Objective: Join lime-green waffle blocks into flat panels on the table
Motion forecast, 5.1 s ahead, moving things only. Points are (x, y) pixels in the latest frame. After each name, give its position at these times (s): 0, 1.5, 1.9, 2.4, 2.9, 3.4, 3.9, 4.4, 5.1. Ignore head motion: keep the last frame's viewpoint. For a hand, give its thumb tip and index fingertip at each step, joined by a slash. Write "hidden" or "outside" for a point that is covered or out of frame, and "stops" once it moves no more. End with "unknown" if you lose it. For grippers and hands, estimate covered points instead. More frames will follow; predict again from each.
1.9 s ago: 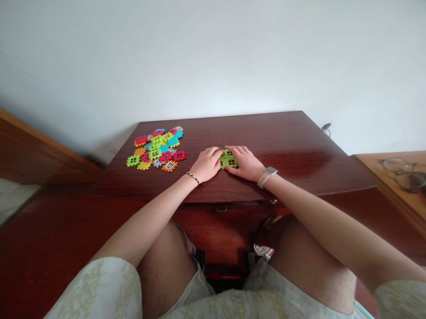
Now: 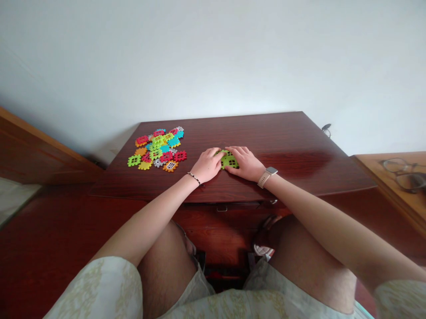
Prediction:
left hand: (218, 160)/(226, 155) (219, 161)/(228, 159) (219, 161)/(226, 160) (222, 164)/(228, 162) (224, 168)/(228, 162) (211, 167)/(215, 159) (206, 172)/(211, 163) (207, 174)/(212, 165) (214, 182)/(219, 169)
right hand: (226, 167)/(224, 149) (226, 167)/(224, 149) (226, 167)/(224, 149) (226, 167)/(225, 149) (226, 168)/(225, 151) (228, 172)/(224, 154) (235, 175)/(228, 158) (236, 172)/(228, 159) (231, 178)/(220, 163)

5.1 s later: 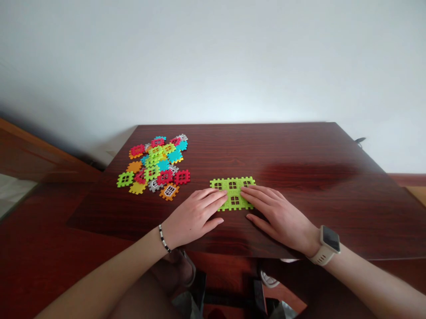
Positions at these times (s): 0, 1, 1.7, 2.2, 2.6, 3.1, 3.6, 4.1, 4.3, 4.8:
left hand: (223, 219)/(230, 200) (239, 204)/(237, 182) (230, 208)/(223, 179) (215, 214)/(220, 181) (204, 202)/(207, 193) (210, 199)/(210, 197) stops
right hand: (247, 215)/(234, 194) (240, 205)/(233, 181) (240, 207)/(241, 180) (254, 217)/(248, 178) (267, 205)/(263, 196) (262, 199)/(262, 198) (262, 199)/(260, 194) stops

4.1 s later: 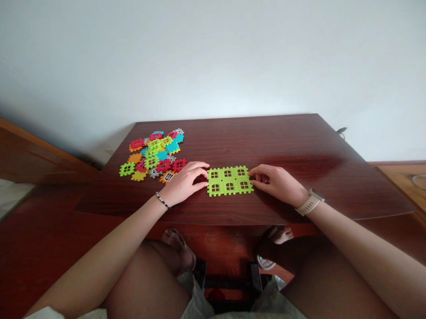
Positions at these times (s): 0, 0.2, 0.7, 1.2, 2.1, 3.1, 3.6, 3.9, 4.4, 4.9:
lime-green six-block waffle panel: (230, 181) (230, 181) (229, 179) (229, 180) (228, 176) (234, 175) (241, 172) (244, 168) (246, 163) (259, 154)
left hand: (207, 182)/(206, 181) (207, 182)/(206, 181) (206, 181)/(206, 180) (206, 181)/(206, 179) (207, 176)/(208, 175) (212, 175)/(213, 173) (219, 173)/(221, 171) (220, 172)/(225, 169) stops
right hand: (252, 181)/(249, 179) (252, 181)/(249, 179) (250, 181)/(249, 179) (250, 181)/(249, 178) (249, 178)/(247, 175) (248, 177)/(243, 171) (237, 184)/(235, 175) (237, 182)/(238, 171) (236, 177)/(240, 165) (249, 165)/(254, 156)

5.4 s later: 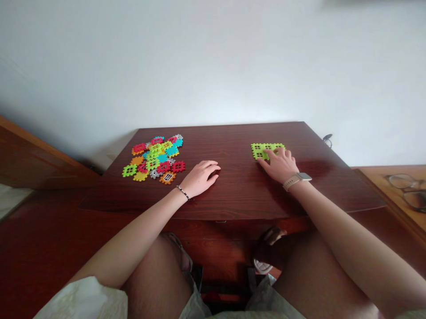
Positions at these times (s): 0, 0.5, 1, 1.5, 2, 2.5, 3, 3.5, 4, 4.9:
lime-green six-block waffle panel: (268, 151) (275, 149) (280, 148) (283, 150) stops
lime-green waffle block: (152, 165) (152, 165) (152, 165) (152, 165) (152, 165) (152, 165) (152, 165) (152, 163) (153, 164) (212, 168)
left hand: (216, 175)/(221, 171) (215, 175)/(221, 171) (215, 175)/(220, 171) (216, 175)/(221, 171) (216, 175)/(222, 171) (208, 169)/(212, 164) (158, 157)/(155, 151) (155, 165)/(150, 158) (155, 170)/(152, 159) (208, 173)/(217, 162)
right hand: (258, 158)/(264, 152) (265, 155)/(271, 149) (269, 154)/(276, 149) (248, 163)/(252, 152) (231, 177)/(230, 164) stops

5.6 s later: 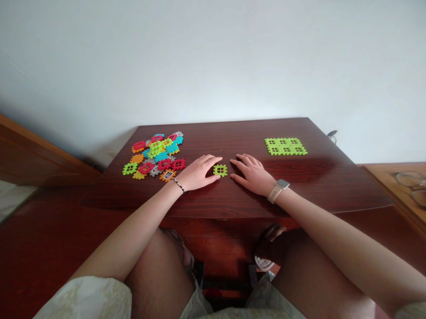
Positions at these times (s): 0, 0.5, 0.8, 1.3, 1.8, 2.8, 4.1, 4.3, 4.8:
strip of lime-green waffle blocks: (156, 148) (156, 148) (156, 148) (156, 148) (156, 148) (156, 148) (164, 148) (164, 149) (182, 151)
lime-green waffle block: (167, 142) (167, 142) (167, 142) (167, 142) (167, 142) (167, 142) (175, 145) (179, 145) (192, 142)
left hand: (217, 174)/(225, 161) (211, 169)/(226, 161) (211, 169)/(221, 162) (214, 168)/(223, 163) (213, 167)/(222, 164) (203, 158)/(207, 154) (166, 152)/(165, 148) (166, 151)/(166, 149) (184, 154)/(183, 152)

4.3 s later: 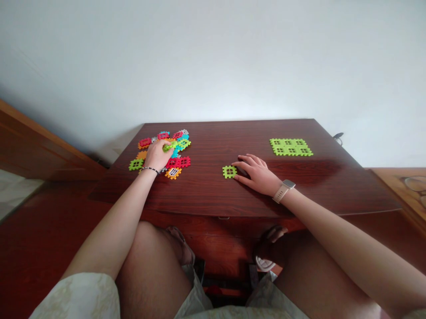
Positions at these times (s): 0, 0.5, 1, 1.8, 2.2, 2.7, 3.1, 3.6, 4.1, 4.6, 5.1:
strip of lime-green waffle blocks: (170, 146) (188, 149) (209, 153) stops
lime-green waffle block: (184, 144) (197, 140) stops
lime-green waffle block: (136, 165) (136, 165) (136, 165) (135, 161) (136, 162) (140, 157) (175, 152) (205, 160) (207, 166) (205, 168) (211, 170)
left hand: (171, 149)/(171, 147) (189, 152)/(188, 150) (207, 157)/(207, 151) (142, 161)/(142, 158) (143, 162)/(140, 160) (147, 158)/(141, 149) (178, 158)/(177, 144) (205, 164)/(211, 149) (210, 168)/(217, 162) (199, 168)/(210, 158) (210, 169)/(215, 164)

